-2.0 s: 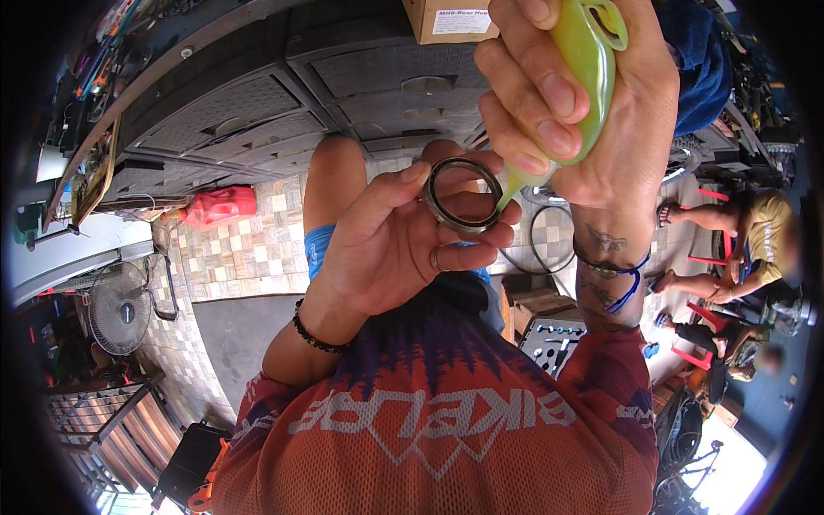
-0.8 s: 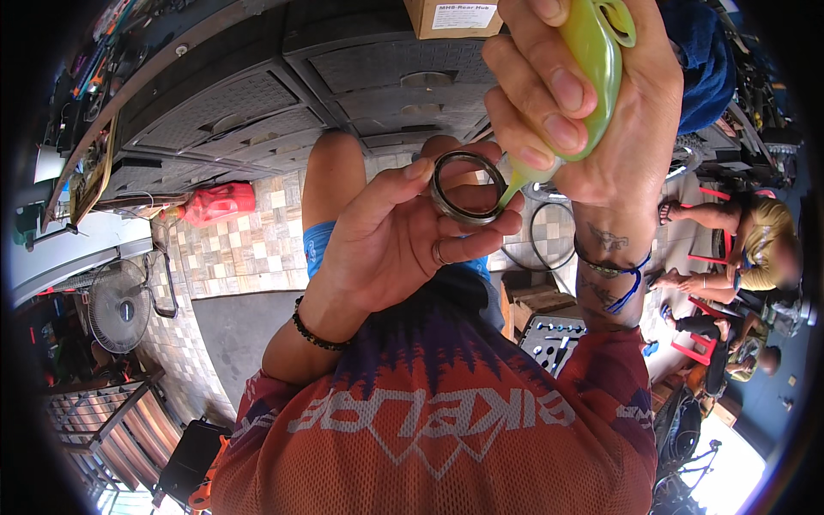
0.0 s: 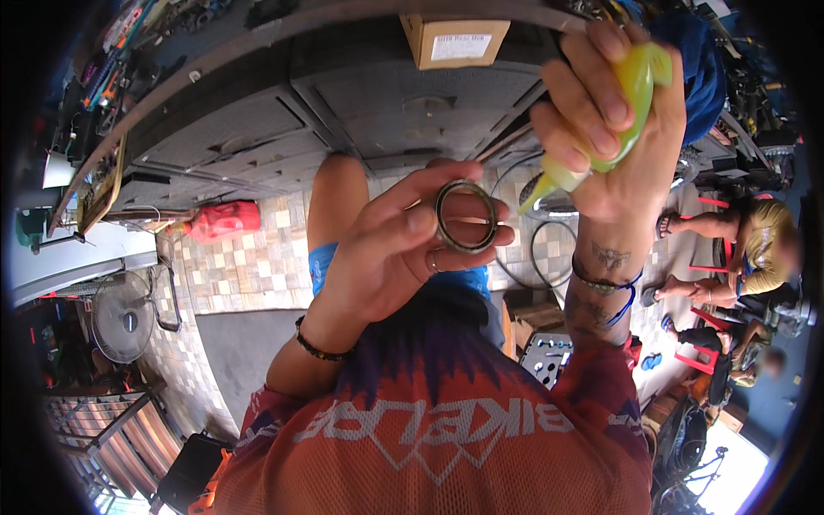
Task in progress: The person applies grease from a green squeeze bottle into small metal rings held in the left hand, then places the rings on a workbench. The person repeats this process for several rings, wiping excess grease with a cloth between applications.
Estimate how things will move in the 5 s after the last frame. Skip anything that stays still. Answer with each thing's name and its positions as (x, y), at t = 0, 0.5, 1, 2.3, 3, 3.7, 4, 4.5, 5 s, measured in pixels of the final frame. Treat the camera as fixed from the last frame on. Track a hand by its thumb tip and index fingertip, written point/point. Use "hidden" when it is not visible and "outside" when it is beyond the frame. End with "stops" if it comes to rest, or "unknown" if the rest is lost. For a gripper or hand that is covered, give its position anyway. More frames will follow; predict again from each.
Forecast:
green grease squeeze bottle: (624, 113) (563, 227) (534, 204) hidden hidden (172, 229) (130, 238) (110, 164) (200, 89)
large metal bearing ring: (465, 215) outside outside hidden hidden outside outside (423, 159) (430, 204)
left hand: (425, 209)/(474, 170) outside (508, 142)/(499, 90) (388, 133)/(421, 136) (333, 110)/(357, 128) (124, 209)/(160, 198) (89, 219)/(119, 209) (56, 137)/(96, 107) (129, 33)/(222, 9)
right hand: (662, 35)/(623, 61) (596, 198)/(573, 204) (572, 174)/(540, 174) (416, 161)/(408, 158) (411, 186)/(435, 115) outside outside (468, 161)/(413, 123) (455, 239)/(427, 146)

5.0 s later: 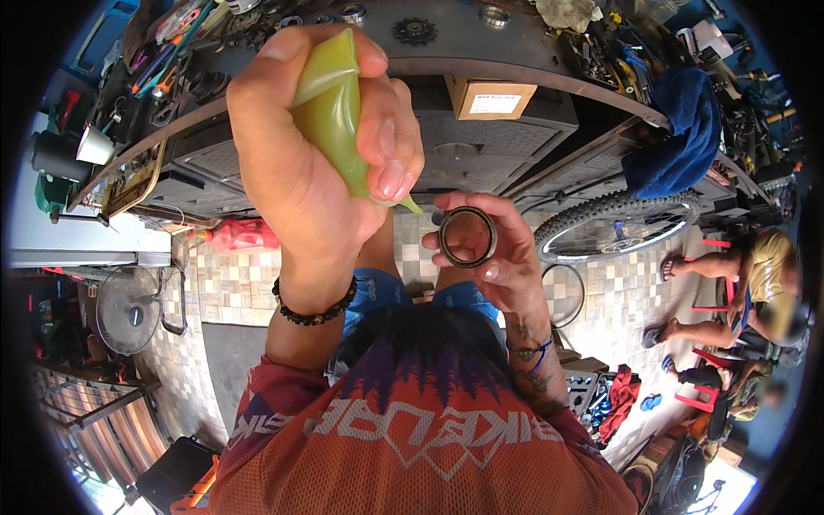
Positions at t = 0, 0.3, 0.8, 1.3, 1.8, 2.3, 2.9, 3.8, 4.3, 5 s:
green grease squeeze bottle: (335, 118) (319, 133) (296, 146) (304, 158) (312, 163) (314, 169) (316, 172) (319, 179) (325, 174) (332, 182)
large metal bearing ring: (467, 237) (464, 228) (450, 224) (447, 227) (449, 229) (451, 231) (452, 233) (453, 235) stops
left hand: (264, 42)/(367, 64) (256, 62)/(348, 85) (236, 82)/(313, 97) (245, 81)/(324, 125) (254, 81)/(338, 130) (262, 83)/(347, 140) (266, 85)/(349, 147) (268, 85)/(355, 152) (284, 82)/(356, 157) (289, 88)/(364, 164)
right hand: (485, 267)/(466, 189) (470, 266)/(468, 182) (460, 263)/(463, 177) (456, 262)/(458, 176) (456, 270)/(459, 180) (444, 278)/(467, 183) (437, 282)/(468, 187) (432, 287)/(474, 188) (433, 286)/(479, 189) (431, 289)/(483, 194)

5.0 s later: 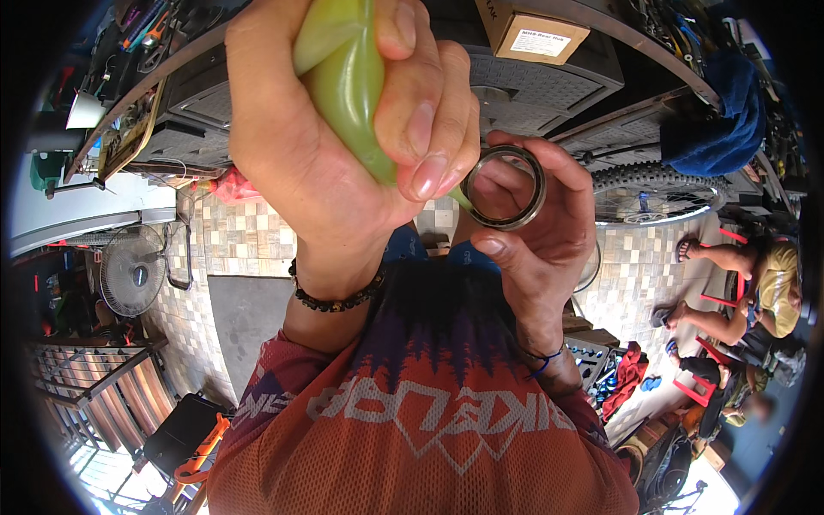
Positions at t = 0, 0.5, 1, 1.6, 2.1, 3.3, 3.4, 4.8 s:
green grease squeeze bottle: (348, 88) (347, 89) (347, 93) (353, 92) (364, 97) (318, 80) (317, 75) (350, 74)
large metal bearing ring: (503, 187) (504, 189) (504, 188) (504, 184) (506, 185) (497, 206) (496, 205) (485, 213)
left hand: outside/(404, 52) outside/(389, 53) outside/(389, 51) outside outside/(367, 50) outside/(366, 21) outside/(366, 15) outside/(411, 20)
right hand: (464, 247)/(534, 137) (459, 242)/(537, 145) (456, 243)/(537, 148) (454, 237)/(542, 148) (455, 236)/(544, 153) (493, 258)/(508, 147) (489, 258)/(509, 147) (475, 269)/(491, 159)

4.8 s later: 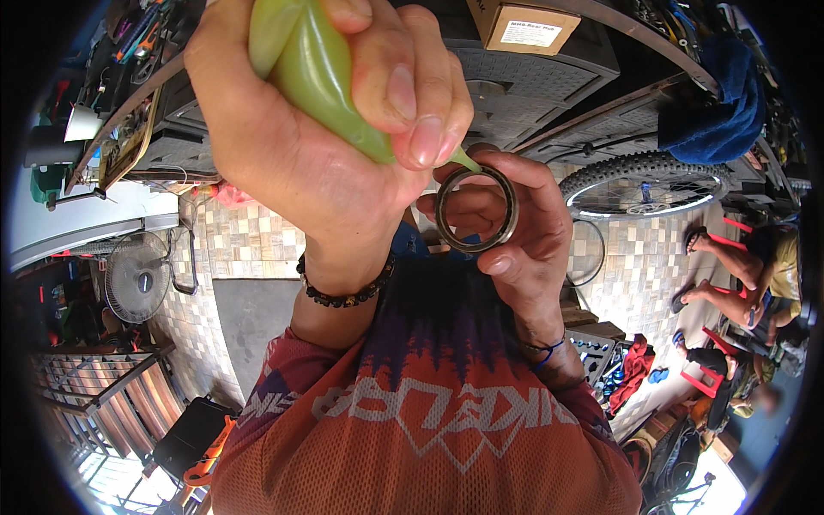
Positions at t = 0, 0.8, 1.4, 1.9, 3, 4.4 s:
green grease squeeze bottle: (315, 77) (324, 73) (333, 74) hidden hidden hidden
left hand: outside/(366, 17) outside/(396, 25) outside/(403, 20) unknown
right hand: (468, 266)/(482, 153) (481, 264)/(484, 153) (489, 263)/(482, 152) (490, 262)/(481, 155) (511, 257)/(477, 155) (518, 244)/(473, 158)

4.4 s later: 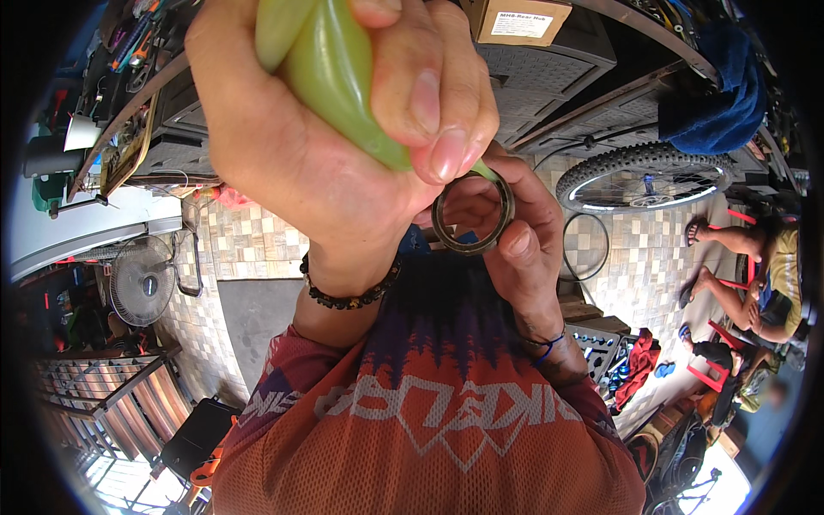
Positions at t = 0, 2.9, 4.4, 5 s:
green grease squeeze bottle: hidden (281, 77) (368, 187) (605, 67)
large metal bearing ring: (472, 210) (485, 204) outside outside
right hand: (509, 239)/(463, 153) (522, 234)/(484, 150) (364, 211)/(329, 133) (645, 47)/(643, 22)

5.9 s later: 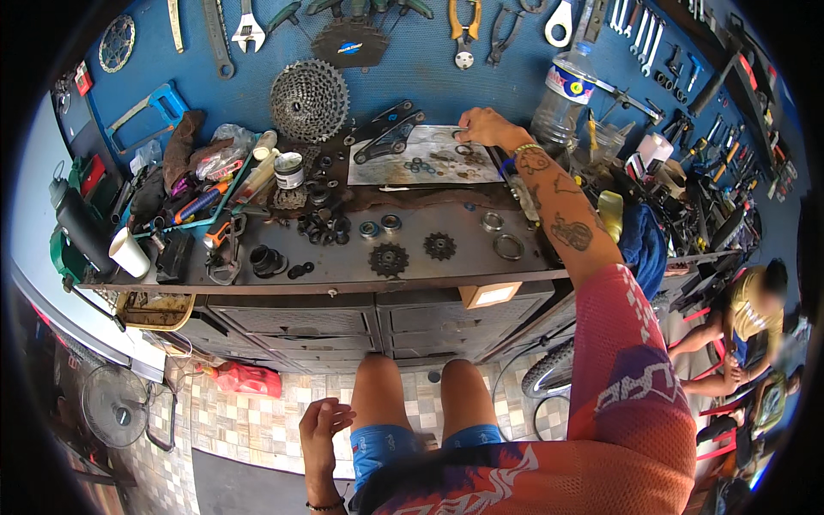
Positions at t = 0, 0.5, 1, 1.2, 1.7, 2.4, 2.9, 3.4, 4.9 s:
thin dark seal ring: (461, 135) (454, 137) (439, 235) (422, 330) (449, 342) (425, 337) (468, 262) hidden (505, 243)
left hand: (325, 404)/(336, 404) (311, 406)/(323, 407) (337, 385)/(349, 379) (392, 354)/(416, 336) (432, 355)/(446, 347) (406, 349)/(430, 345) (490, 321)/(504, 310) (461, 248)/(479, 241) (472, 255)/(491, 254)
right hand: (457, 140)/(463, 129) (454, 144)/(465, 139) (403, 239)/(389, 208) (434, 346)/(413, 310) (464, 362)/(455, 325) (465, 291)/(452, 249) (507, 297)/(511, 254) (506, 254)/(507, 223) (535, 271)/(523, 256)

